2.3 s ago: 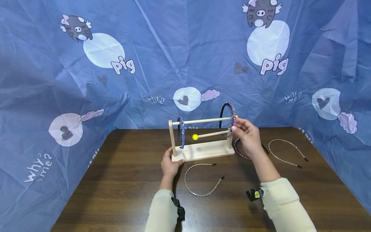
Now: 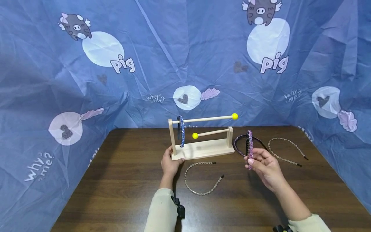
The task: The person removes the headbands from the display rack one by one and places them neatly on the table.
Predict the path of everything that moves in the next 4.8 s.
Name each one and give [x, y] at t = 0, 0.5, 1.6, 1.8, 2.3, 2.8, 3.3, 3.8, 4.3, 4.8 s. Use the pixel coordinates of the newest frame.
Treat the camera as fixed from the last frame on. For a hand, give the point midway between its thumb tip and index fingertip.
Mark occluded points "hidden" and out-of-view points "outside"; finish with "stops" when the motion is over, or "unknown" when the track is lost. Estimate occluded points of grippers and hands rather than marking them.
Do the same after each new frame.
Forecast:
pink glitter headband: [250, 148] [250, 153] [239, 170] [238, 172] [239, 174] stops
right hand: [245, 155] [240, 165] [231, 178] [230, 180] [231, 182] [230, 179] [227, 167] [222, 155] [213, 148] [203, 144]

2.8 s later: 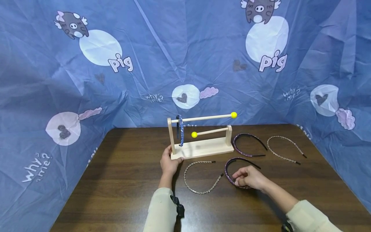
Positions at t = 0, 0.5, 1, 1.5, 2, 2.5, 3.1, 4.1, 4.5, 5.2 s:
blue glitter headband: [181, 130] [181, 130] [181, 130] [181, 130] [181, 130] [181, 130] [181, 130] [183, 129] [191, 120] [203, 114]
right hand: [230, 178] [226, 166] [221, 153] [212, 147] [203, 143] [195, 140] [186, 137] [183, 135] [190, 129] [202, 125]

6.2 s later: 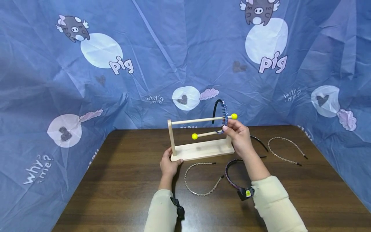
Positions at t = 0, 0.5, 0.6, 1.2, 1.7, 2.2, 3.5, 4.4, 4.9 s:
blue glitter headband: [221, 114] [233, 112] [235, 112] [246, 113] [254, 117] [255, 127] [267, 152] [280, 164] [283, 173]
right hand: [221, 124] [232, 123] [234, 123] [246, 124] [251, 127] [252, 136] [263, 163] [273, 176] [275, 181]

